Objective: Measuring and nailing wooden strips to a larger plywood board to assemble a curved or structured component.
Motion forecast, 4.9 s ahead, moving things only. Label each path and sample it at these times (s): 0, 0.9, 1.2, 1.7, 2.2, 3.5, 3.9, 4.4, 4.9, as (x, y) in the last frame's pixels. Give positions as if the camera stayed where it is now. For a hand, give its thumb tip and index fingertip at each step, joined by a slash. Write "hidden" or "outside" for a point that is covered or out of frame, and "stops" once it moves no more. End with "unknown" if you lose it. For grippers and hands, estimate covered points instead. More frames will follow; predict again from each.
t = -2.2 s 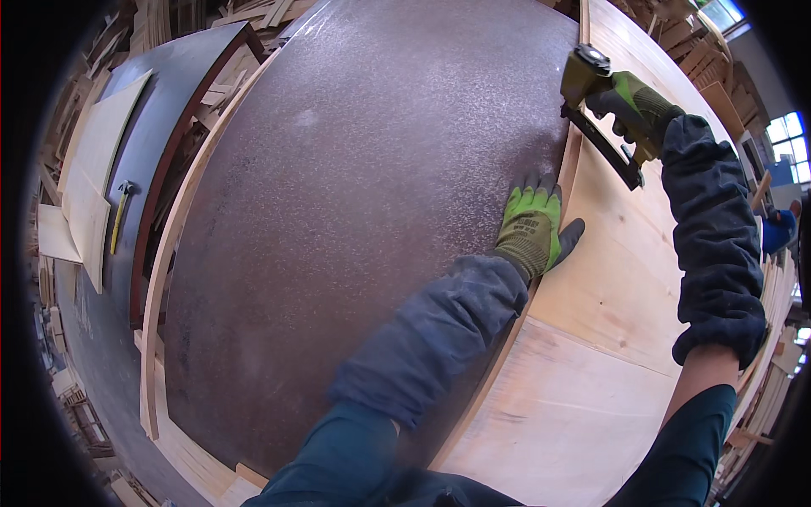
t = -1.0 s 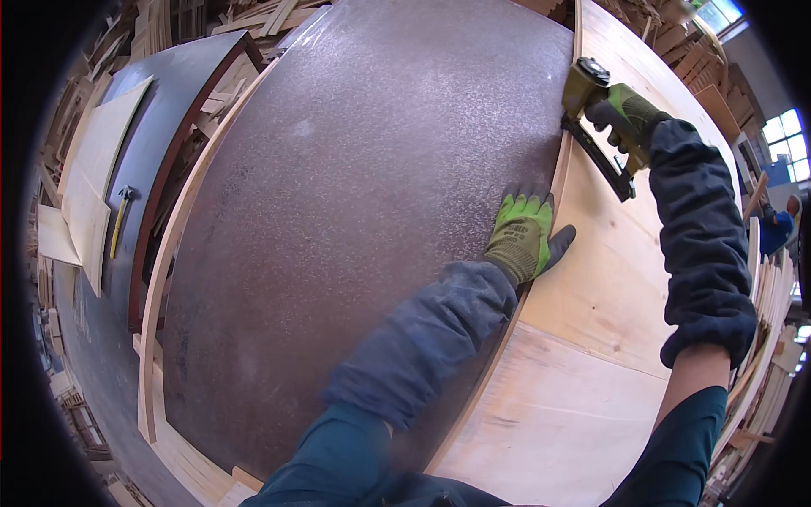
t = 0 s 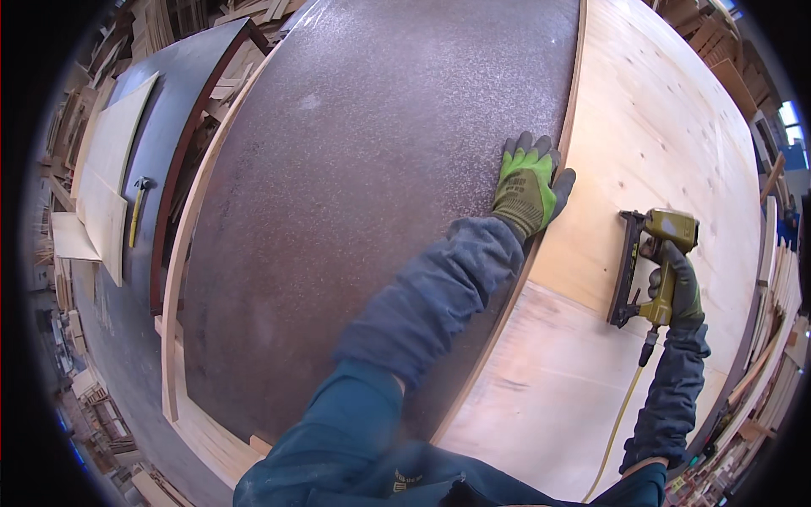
long thin wooden strip: (563, 152) (563, 152) (566, 145) (564, 146) (562, 152) (565, 144) (567, 145) (561, 147) (555, 172)
left hand: (569, 172)/(553, 147) (577, 177)/(562, 155) (578, 145)/(555, 132) (582, 129)/(561, 123) (567, 115)/(563, 117) (581, 98)/(596, 117) (581, 100)/(586, 121) (575, 99)/(579, 118) (577, 98)/(578, 98)
right hand: (673, 239)/(657, 238) (479, 357)/(495, 340) (477, 352)/(493, 342) (608, 300)/(622, 272) (658, 315)/(670, 294) (522, 227)/(546, 221) (524, 228)/(549, 222) (521, 229)/(545, 221) (621, 283)/(624, 264)

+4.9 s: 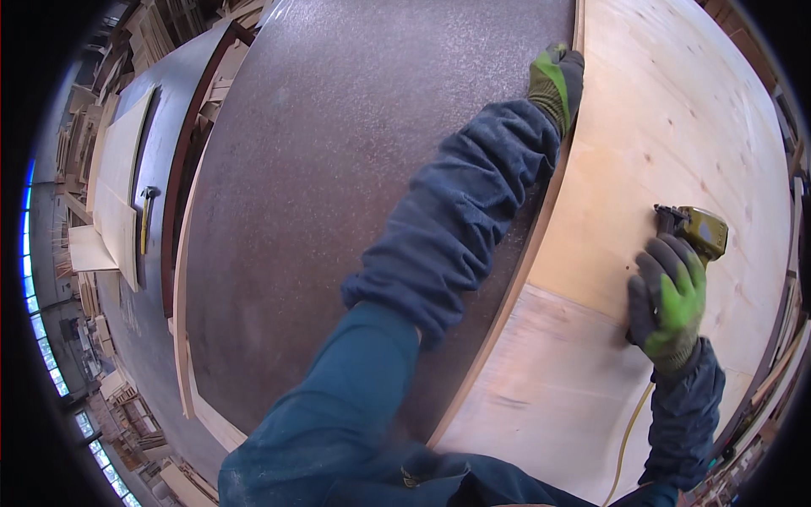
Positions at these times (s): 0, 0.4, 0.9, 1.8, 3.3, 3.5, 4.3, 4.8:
olive-green pneumatic nail gun: (689, 241) (689, 241) (689, 241) (689, 241) (689, 241) (618, 264) (316, 506) (549, 278)
long thin wooden strip: (568, 142) (499, 157) stops
left hand: (585, 53)/(587, 54) (572, 54)/(541, 23) (573, 229)/(540, 165) (593, 256)/(553, 190) unknown
right hand: (648, 279)/(652, 256) (646, 339)/(653, 317) (595, 155)/(603, 123) (602, 167)/(608, 139) (738, 259)/(741, 245) (647, 251)/(648, 242) (603, 223)/(598, 198) (612, 164)/(599, 166)

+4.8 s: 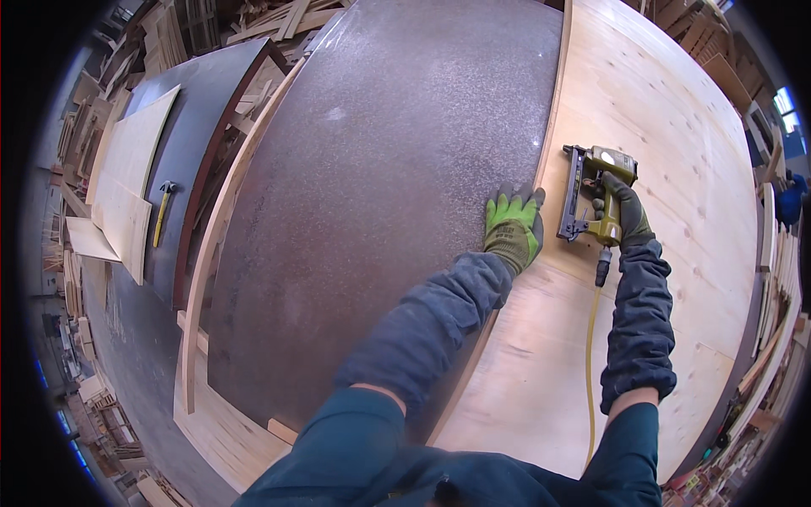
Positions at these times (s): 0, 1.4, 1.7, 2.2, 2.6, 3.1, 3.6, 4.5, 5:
olive-green pneumatic nail gun: (598, 193) (600, 172) (604, 171) (641, 228) (615, 219) (586, 273) (608, 294) (608, 299) (605, 283)
left hand: (539, 214)/(542, 191) (548, 203)/(553, 180) (550, 202)/(556, 178) (554, 193)/(561, 175) (552, 186)/(550, 167) (555, 178)/(555, 163) (571, 239)/(550, 184) (596, 212)/(570, 194) (587, 218)/(563, 190)
right hand: (611, 172)/(602, 176) (604, 159)/(600, 159) (603, 158)/(601, 157) (640, 210)/(635, 206) (616, 204)/(612, 201) (604, 284)/(601, 272) (614, 296)/(613, 286) (607, 305)/(604, 295) (626, 272)/(624, 267)

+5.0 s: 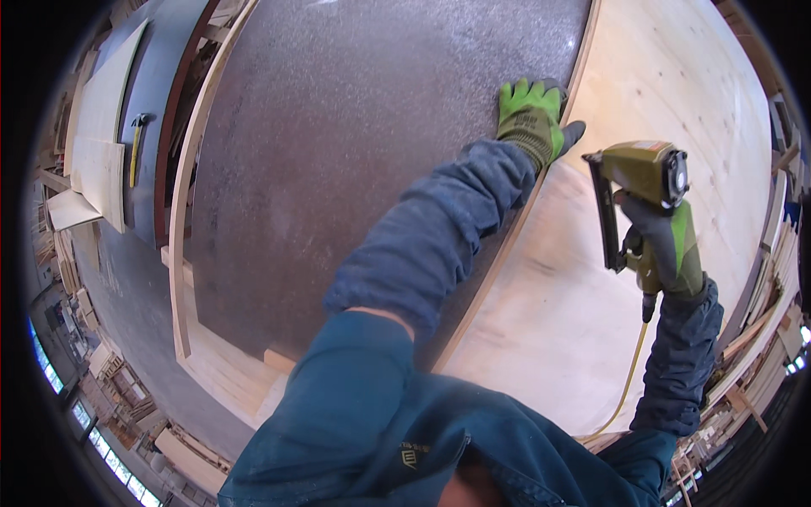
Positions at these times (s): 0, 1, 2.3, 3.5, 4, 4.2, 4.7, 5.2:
olive-green pneumatic nail gun: (639, 205) (656, 168) (663, 121) (601, 254) (588, 265) (581, 279) (544, 340) (511, 397)
left hand: (587, 127)/(559, 92) (584, 118)/(580, 99) (586, 99)/(577, 86) (399, 277)/(372, 246) (413, 270)/(380, 233) (414, 265)/(380, 227) (417, 247)/(383, 210) (420, 239)/(384, 203)
right hand: (632, 196)/(629, 189) (656, 151)/(648, 150) (669, 98)/(660, 102) (598, 281)/(592, 270) (577, 295)/(573, 283) (567, 316)/(564, 305) (518, 378)/(521, 371) (485, 425)/(488, 416)

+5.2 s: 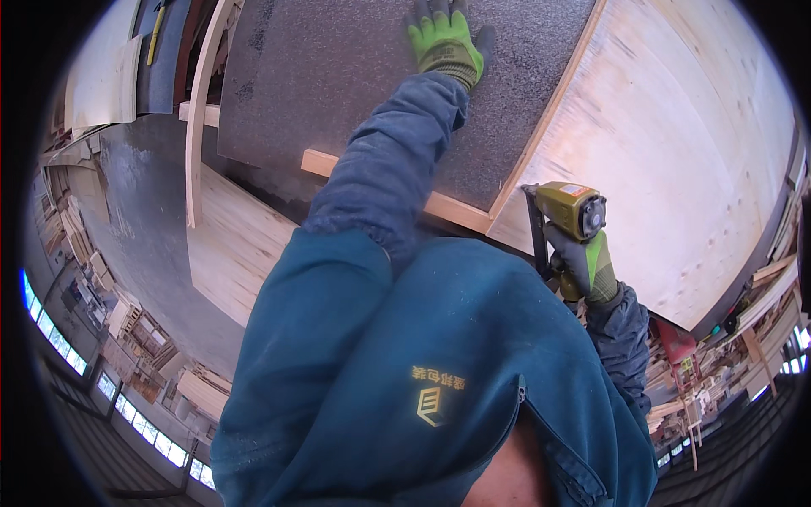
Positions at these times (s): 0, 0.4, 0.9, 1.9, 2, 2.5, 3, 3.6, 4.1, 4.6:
olive-green pneumatic nail gun: (563, 234) (592, 224) (616, 209) stops
left hand: (491, 30)/outside (475, 34)/(448, 3) (330, 269)/(321, 255) (196, 235)/(198, 230) (186, 223)/(187, 218) (133, 137)/(122, 133) (133, 122)/(127, 108) (131, 123)/(124, 112) (131, 119)/(125, 106) (129, 116)/(122, 106)
right hand: (554, 229)/(553, 226) (581, 221)/(583, 214) (474, 249)/(480, 227) (279, 237)/(284, 222) (249, 218)/(255, 202) (158, 175)/(164, 163) (132, 118)/(140, 115) (129, 99)/(135, 102) (129, 100)/(135, 103) (131, 104)/(133, 109)

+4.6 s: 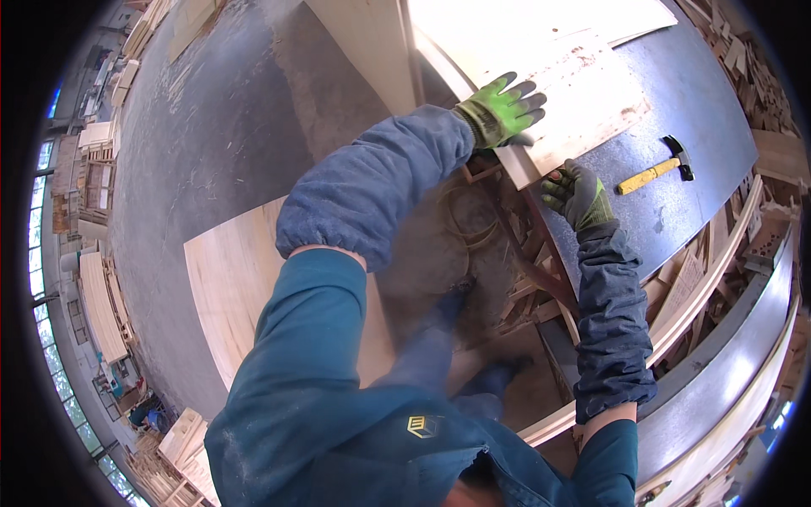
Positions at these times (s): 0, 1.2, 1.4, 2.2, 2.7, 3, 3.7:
long narrow plywood panel: (520, 57) (709, 391) (701, 502) (689, 475) (690, 485) stops
left hand: (529, 143)/(543, 108) (608, 245)/(606, 241) (692, 322)/(695, 307) (661, 402)/(669, 400) (586, 460)/(585, 455) (595, 447)/(589, 452) (590, 455)/(586, 452)
right hand: (574, 159)/(563, 167) outside outside (562, 492)/(557, 487) (582, 495)/(584, 479) (575, 492)/(587, 491) (581, 498)/(582, 485)

